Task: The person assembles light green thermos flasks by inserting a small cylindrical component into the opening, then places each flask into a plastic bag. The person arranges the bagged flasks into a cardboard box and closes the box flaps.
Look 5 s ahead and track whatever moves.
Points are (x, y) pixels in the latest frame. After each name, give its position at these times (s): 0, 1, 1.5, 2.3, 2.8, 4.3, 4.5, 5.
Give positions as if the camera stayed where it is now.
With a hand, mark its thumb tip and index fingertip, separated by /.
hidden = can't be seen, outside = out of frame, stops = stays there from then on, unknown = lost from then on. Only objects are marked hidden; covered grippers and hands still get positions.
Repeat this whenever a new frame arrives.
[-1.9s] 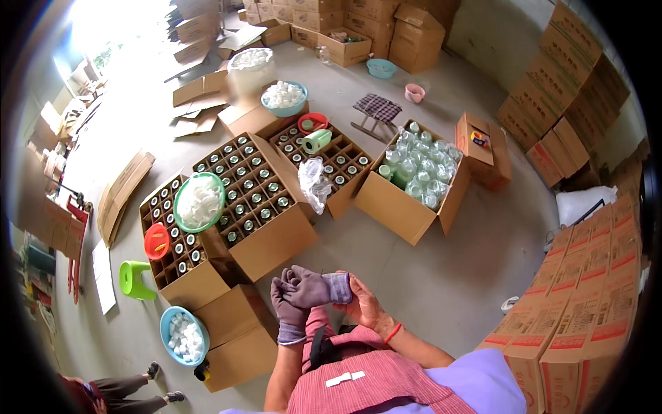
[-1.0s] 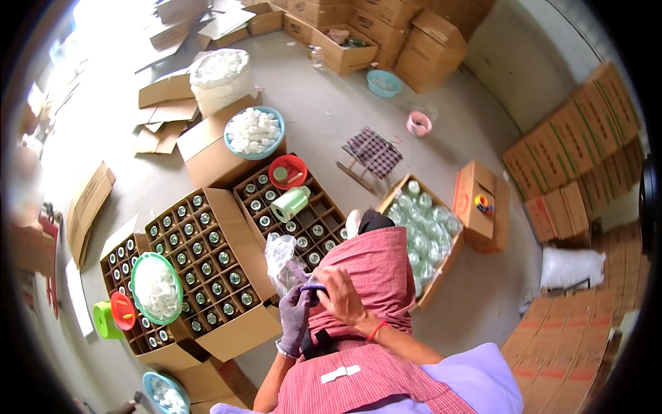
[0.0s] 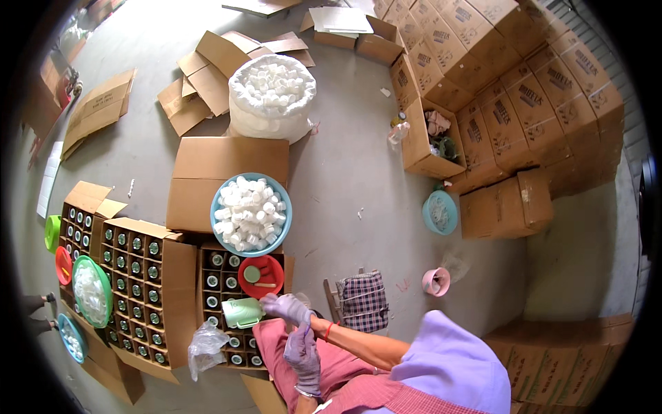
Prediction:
light green thermos flask: (242, 313) (242, 313) (242, 313) (242, 313) (242, 313) (255, 339) (263, 361) (263, 350)
left hand: (309, 333)/(306, 325) (297, 315)/(289, 315) (299, 361)/(295, 354) (322, 315)/(318, 311) (330, 323)/(326, 317) (275, 348)/(272, 345) (277, 366)/(270, 361) (282, 352)/(278, 349)
right hand: (270, 316)/(266, 308) (251, 311)/(242, 326) (305, 352)/(294, 358) (301, 328)/(290, 340) (299, 321)/(281, 337) (287, 331)/(264, 321) (266, 286)/(259, 280) (278, 301)/(268, 292)

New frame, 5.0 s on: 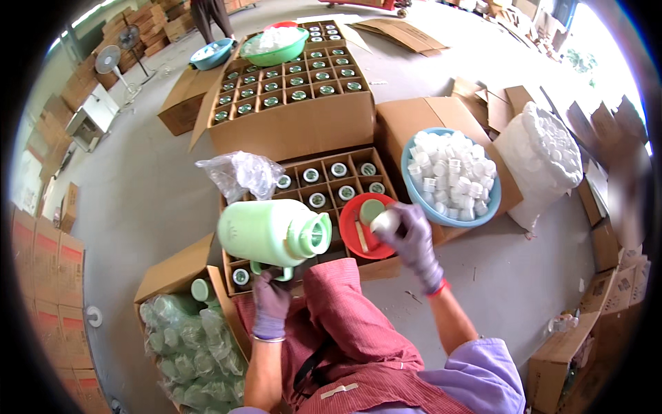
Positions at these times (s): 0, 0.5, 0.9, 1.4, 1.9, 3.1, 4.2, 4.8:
light green thermos flask: (271, 233) (279, 240) (263, 232) (268, 239) (238, 236) (259, 247) (330, 342) (328, 350)
small white cylindrical stopper: (384, 223) (341, 227) (313, 229) hidden hidden hidden hidden hidden
green cup lid: (370, 211) (370, 211) (350, 221) (307, 243) (309, 269) (311, 267) (304, 312) (306, 319)
clear plastic bag: hidden hidden hidden hidden hidden hidden (151, 322) (135, 303)
left hand: (270, 270)/(275, 262) (292, 284)/(288, 268) (267, 267)/(265, 253) (259, 272)/(267, 267) (232, 287)/(200, 267) (265, 299)/(256, 277) (210, 323)/(207, 314) (118, 303)/(121, 289)
right hand: (377, 231)/(391, 208) (327, 243)/(340, 211) (351, 214)/(358, 192) (317, 264)/(309, 243) (335, 244)/(292, 251) (327, 288)/(312, 307) (307, 307)/(294, 305) (267, 262)/(257, 253)

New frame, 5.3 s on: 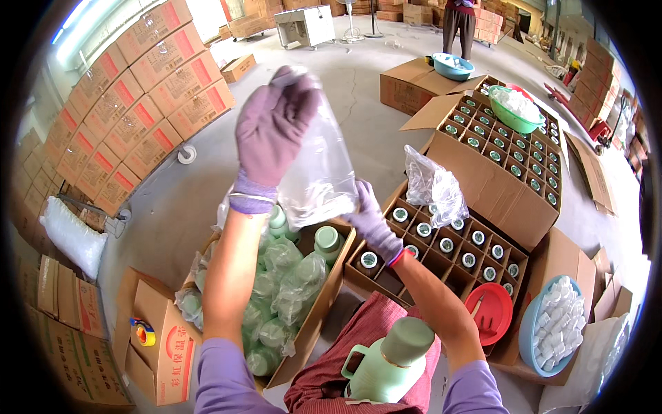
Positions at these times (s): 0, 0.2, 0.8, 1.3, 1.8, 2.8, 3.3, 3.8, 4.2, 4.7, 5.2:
light green thermos flask: (385, 373) (385, 373) (385, 373) (385, 373) (385, 373) (385, 373) (384, 367) (315, 319) (277, 228) (299, 229) (299, 229)
green cup lid: (408, 341) (408, 341) (408, 341) (408, 341) (408, 341) (408, 341) (335, 331) (267, 314) (250, 220) (276, 215) hidden
clear plastic bag: (316, 160) (367, 155) (486, 190) (392, 232) stops
clear plastic bag: hidden (285, 237) (360, 248) (409, 229) (421, 250) (404, 333) (392, 358) (306, 326) (273, 227) (302, 229) (302, 229)
light green thermos flask: (327, 252) (327, 252) (327, 252) (327, 252) (327, 252) (327, 252) (327, 252) (327, 252) (327, 252) (334, 246) (314, 214)
green cup lid: (327, 238) (327, 238) (327, 238) (327, 238) (327, 238) (327, 238) (327, 238) (327, 238) (327, 238) (330, 235) (289, 196)
left hand: (259, 93)/(286, 70) (323, 168)/(307, 124) (348, 228)/(355, 231) (377, 229)/(383, 217) (401, 288)/(404, 268) (367, 374)/(366, 368) (343, 359)/(349, 351) (304, 345)/(309, 344) (294, 246)/(290, 244) (335, 251)/(320, 234) (299, 220)/(283, 186)
right hand: (339, 207)/(351, 181) (414, 184)/(405, 177) (505, 222)/(498, 221) (444, 237)/(440, 231) (450, 244)/(447, 242) (416, 389)/(421, 383) (393, 409)/(394, 401) (377, 335)/(376, 323) (365, 302)/(364, 287) (364, 297)/(366, 282) (369, 287)/(375, 266)

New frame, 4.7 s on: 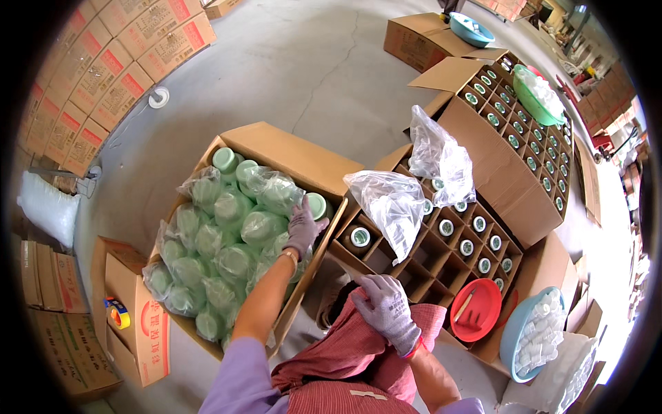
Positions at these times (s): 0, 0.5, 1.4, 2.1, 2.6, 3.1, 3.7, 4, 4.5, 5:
light green thermos flask: (319, 217) (302, 208) (385, 411) (388, 410) (400, 408) (497, 395) (454, 337) (451, 361) (441, 355) (462, 382)
green cup lid: (314, 205) (264, 176) (414, 392) (420, 371) (477, 315) (490, 297) stops
small knife with pale handle: (463, 306) (463, 306) (463, 306) (463, 306) (463, 306) (462, 296) (427, 346) (420, 352) (405, 363) (396, 400)
left hand: (318, 221)/(302, 199) (279, 203)/(258, 151) (381, 341)/(406, 329) (389, 365)/(392, 329) (403, 370)/(403, 339) (419, 405)/(450, 338) (404, 335)/(435, 313) (404, 343)/(436, 330) (380, 346)/(392, 362) (389, 358)/(395, 369)
right hand: (357, 297)/(359, 280) (364, 290)/(373, 264) (411, 381)/(420, 351) (413, 367)/(434, 331) (480, 309)/(483, 308) (454, 299)/(465, 293) (427, 364)/(438, 348) (426, 367)/(438, 346) (405, 382)/(416, 369) (394, 399)/(376, 396)

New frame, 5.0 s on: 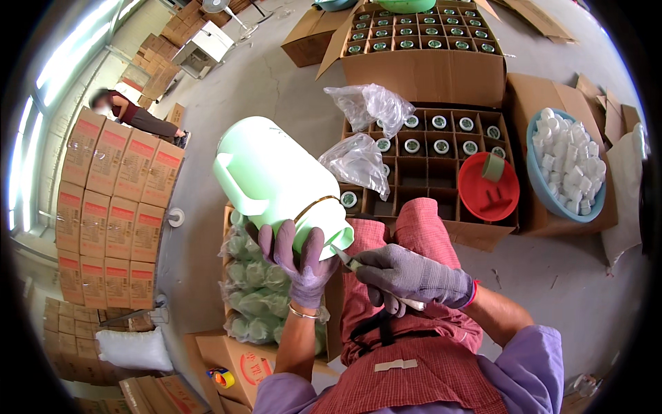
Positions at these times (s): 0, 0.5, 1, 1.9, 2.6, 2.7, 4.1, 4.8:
clear plastic bag: (358, 162) (358, 162) (358, 162) (358, 162) (358, 162) (358, 162) (358, 162) (415, 119)
light green thermos flask: (279, 184) (292, 178) (298, 180) (412, 247) (409, 275) (406, 275) (395, 270) (395, 270)
small knife with pale handle: (370, 275) (353, 294) (356, 281) (474, 184) stops
round green flask base: hidden hidden hidden (413, 198) (392, 227) (388, 227) (397, 158) (414, 151)
left hand: (338, 239)/(316, 231) (341, 240)/(293, 222) (337, 223)/(283, 209) (379, 308)/(379, 295) (349, 241)/(370, 233) (340, 240)/(361, 231) (369, 189)/(367, 171) (332, 167)/(343, 165)
right hand: (358, 270)/(356, 281) (342, 274)/(307, 285) (346, 267)/(343, 282) (442, 230)/(438, 216) (424, 261)/(424, 244) (428, 256)/(427, 239) (414, 169)/(408, 166) (413, 165)/(409, 161)

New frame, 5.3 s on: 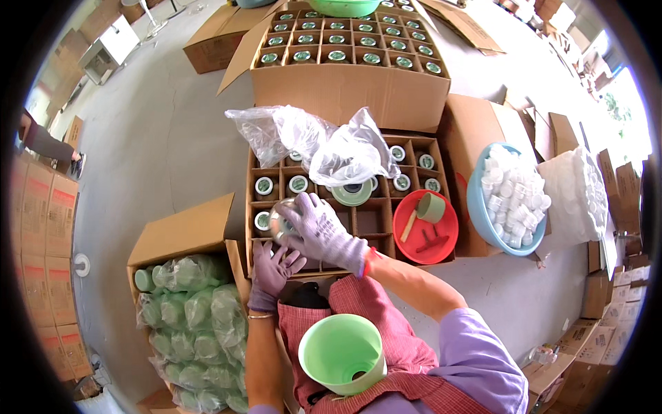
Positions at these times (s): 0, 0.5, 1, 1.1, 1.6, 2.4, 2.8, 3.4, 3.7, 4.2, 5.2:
light green thermos flask: (342, 355) (353, 358) (322, 373) (312, 364) (310, 368) (344, 344) (352, 356) (355, 356) (355, 356) (362, 369) (377, 373)
round green flask base: (352, 190) (352, 190) (352, 190) (352, 190) (352, 190) (352, 190) (348, 189) (348, 261) (352, 354) (368, 363) (428, 370)
silver glass flask liner: (287, 219) (313, 309) (322, 352) (324, 363) (333, 396) (351, 367) (359, 352) (362, 364) hidden hidden hidden
left hand: (255, 243)/(274, 240) (267, 279)/(281, 241) (306, 379)/(284, 358) (306, 380)/(289, 362) (298, 367)/(294, 343) (339, 342)/(320, 335) (369, 356)/(338, 343) (367, 300)/(348, 251) (348, 376)/(350, 341) (366, 384)/(363, 348) (355, 366)/(364, 354)
right hand: (286, 236)/(282, 208) (382, 346)/(365, 298) (389, 397)/(368, 364) (384, 410)/(338, 357) outside/(313, 385) (386, 356)/(384, 343) (354, 194)/(344, 179) (352, 255)/(334, 242) (377, 278)/(367, 273) (360, 349)/(341, 332) (430, 370)/(426, 336)

